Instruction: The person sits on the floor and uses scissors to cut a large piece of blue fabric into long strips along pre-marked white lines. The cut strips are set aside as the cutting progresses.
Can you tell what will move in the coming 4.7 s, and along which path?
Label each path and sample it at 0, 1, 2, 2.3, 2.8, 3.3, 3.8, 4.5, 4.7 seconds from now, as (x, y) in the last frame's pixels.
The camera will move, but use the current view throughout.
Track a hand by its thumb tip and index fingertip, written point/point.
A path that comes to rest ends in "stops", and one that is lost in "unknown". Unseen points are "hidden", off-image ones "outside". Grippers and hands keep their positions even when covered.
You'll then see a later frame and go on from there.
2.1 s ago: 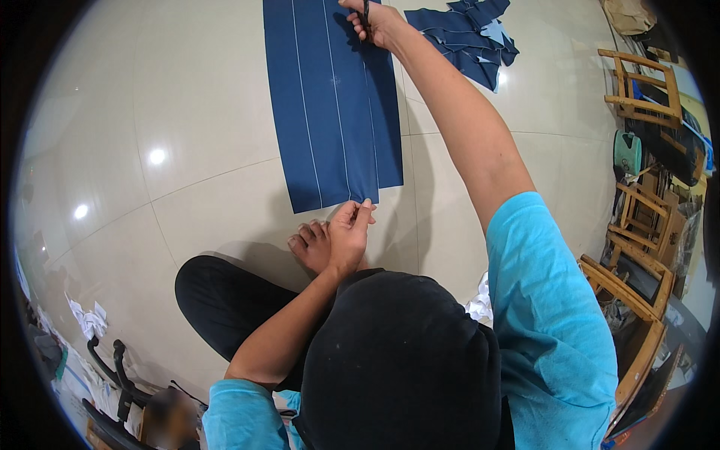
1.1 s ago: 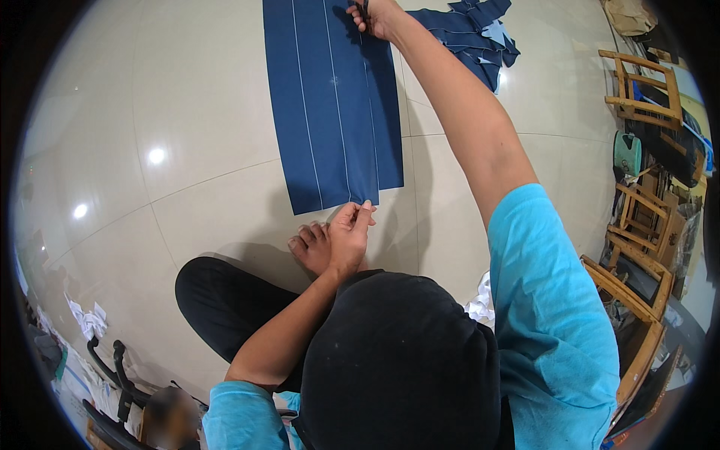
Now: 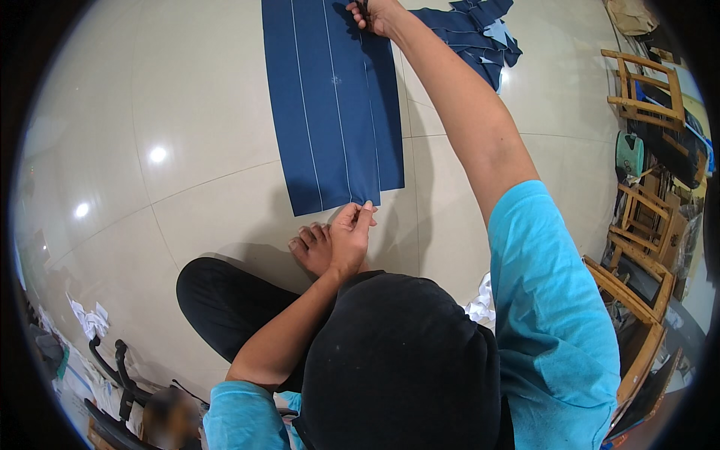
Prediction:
black-handled scissors: (364, 8) (367, 4) (370, 7) (368, 2) (366, 2) (366, 1) (386, 22) outside (446, 21)
blue fabric panel with white lines: (332, 90) (332, 89) (333, 93) (332, 89) (331, 89) (333, 88) (329, 90) (319, 69) (320, 62)
narrow blue fabric strip: (386, 101) (386, 101) (386, 101) (386, 101) (386, 101) (386, 101) (386, 101) outside (468, 2)
left hand: (369, 205)/(373, 213) (369, 205)/(372, 214) (369, 210)/(372, 224) (368, 205)/(371, 216) (368, 205)/(372, 219) (370, 204)/(373, 219) (372, 204)/(377, 210) (323, 179)/(308, 150) (326, 178)/(310, 147)
right hand: outside/(350, 3) outside outside/(354, 0) outside outside outside (381, 49)/(397, 51) outside/(542, 6) (438, 28)/(451, 33)

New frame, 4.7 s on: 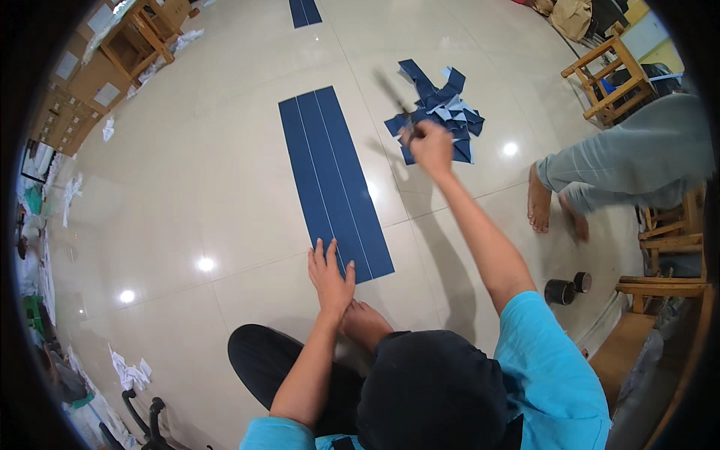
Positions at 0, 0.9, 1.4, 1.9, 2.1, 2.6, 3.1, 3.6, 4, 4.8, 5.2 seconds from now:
black-handled scissors: (408, 121) (303, 95) (363, 166) (401, 282) (399, 285) (387, 280) (382, 274) stops
blue fabric panel with white lines: (332, 177) (334, 156) (329, 154) (335, 156) (336, 151) (339, 160) stops
left hand: (351, 265)/(335, 241) (371, 254)/(354, 228) (347, 247)/(320, 235) (341, 240)/(338, 246) (347, 240)/(348, 249) (364, 246)/(365, 254) stops
right hand: (404, 130)/(416, 130) (306, 111)/(321, 95) (351, 186)/(364, 192) (397, 301)/(407, 315) (396, 304)/(405, 319) (391, 304)/(395, 320) (381, 296)/(393, 311) stops

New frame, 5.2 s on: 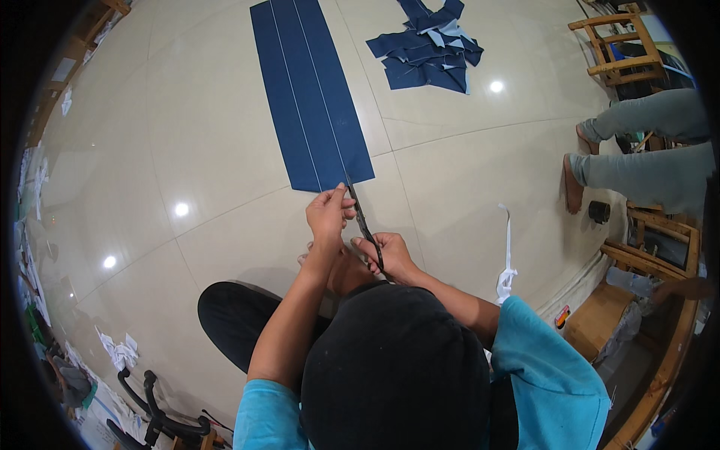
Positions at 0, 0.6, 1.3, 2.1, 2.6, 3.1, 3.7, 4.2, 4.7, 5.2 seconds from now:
black-handled scissors: (359, 214) (355, 202) (355, 201) (354, 197) (352, 188) (350, 185) (350, 185) (349, 180) stops
right hand: (357, 240)/(369, 255) (353, 226)/(366, 242) (352, 226)/(365, 241) (352, 223)/(364, 239) (351, 215)/(360, 227) (351, 215)/(361, 227) (351, 218)/(364, 229) (349, 207)/(360, 219) stops

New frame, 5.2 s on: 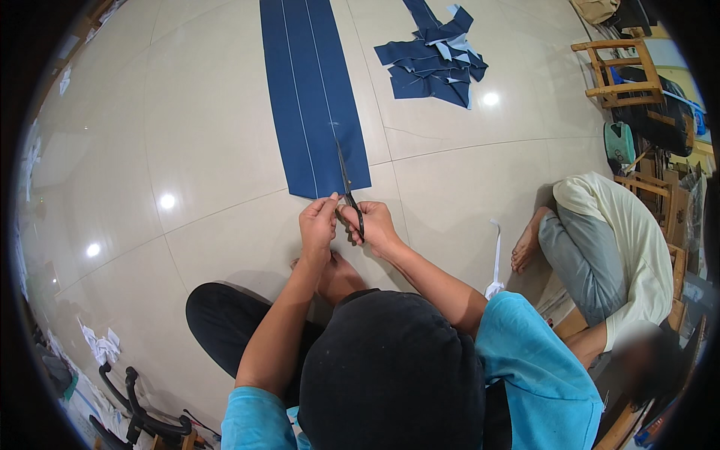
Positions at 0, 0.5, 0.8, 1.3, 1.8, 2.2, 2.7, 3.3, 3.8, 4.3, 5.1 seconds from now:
black-handled scissors: (345, 182) (345, 180) (343, 174) (343, 170) (342, 169) (342, 168) (339, 160) (340, 159) (338, 159) (336, 150) (337, 147)
right hand: (342, 209)/(354, 222) (341, 202)/(350, 218) (338, 195)/(349, 211) (337, 192)/(349, 208) (336, 192)/(350, 208) (336, 190)/(349, 208) (331, 178)/(342, 195) (332, 178)/(343, 194) (331, 181)/(341, 195) (329, 168)/(344, 187) (328, 167)/(342, 183)

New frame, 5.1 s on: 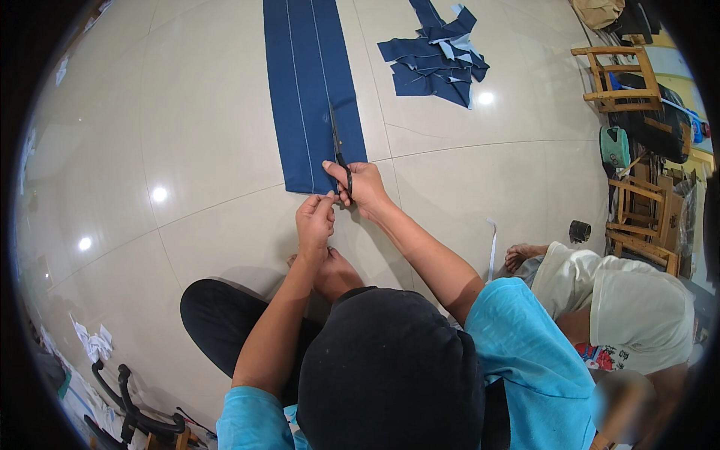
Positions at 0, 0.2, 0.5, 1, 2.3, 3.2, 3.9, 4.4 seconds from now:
black-handled scissors: (336, 143) (336, 143) (334, 134) (334, 132) (332, 125) (332, 121) (330, 109) (330, 108)
right hand: (327, 163)/(341, 179) (327, 162)/(341, 179) (326, 151)/(342, 170) (325, 148)/(341, 167) (322, 140)/(336, 159) (320, 140)/(335, 155) (319, 125)/(333, 143) (319, 125)/(333, 141)

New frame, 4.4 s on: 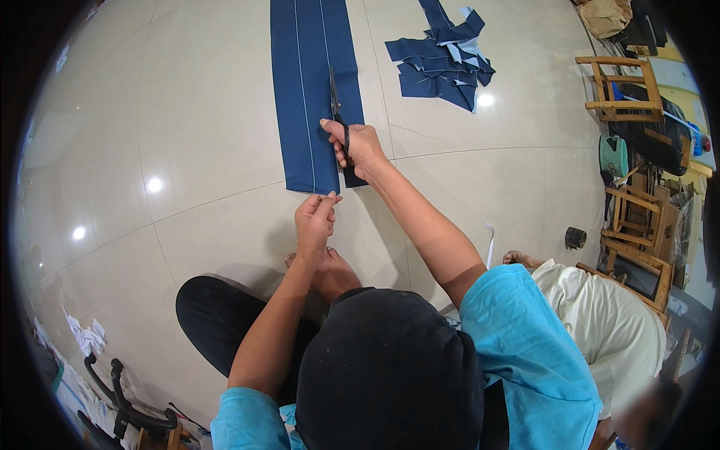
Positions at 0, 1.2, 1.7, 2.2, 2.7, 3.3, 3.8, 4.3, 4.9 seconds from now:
black-handled scissors: (335, 106) (334, 93) (334, 92) (333, 93) (333, 93) (331, 82) (332, 83) (331, 81) (331, 72)
right hand: (323, 122)/(336, 139) (322, 109)/(335, 126) (322, 108)/(334, 125) (321, 110)/(334, 125) (320, 111)/(334, 126) (319, 97)/(332, 113) (319, 99)/(333, 113) (319, 97)/(333, 112) (319, 87)/(332, 102)

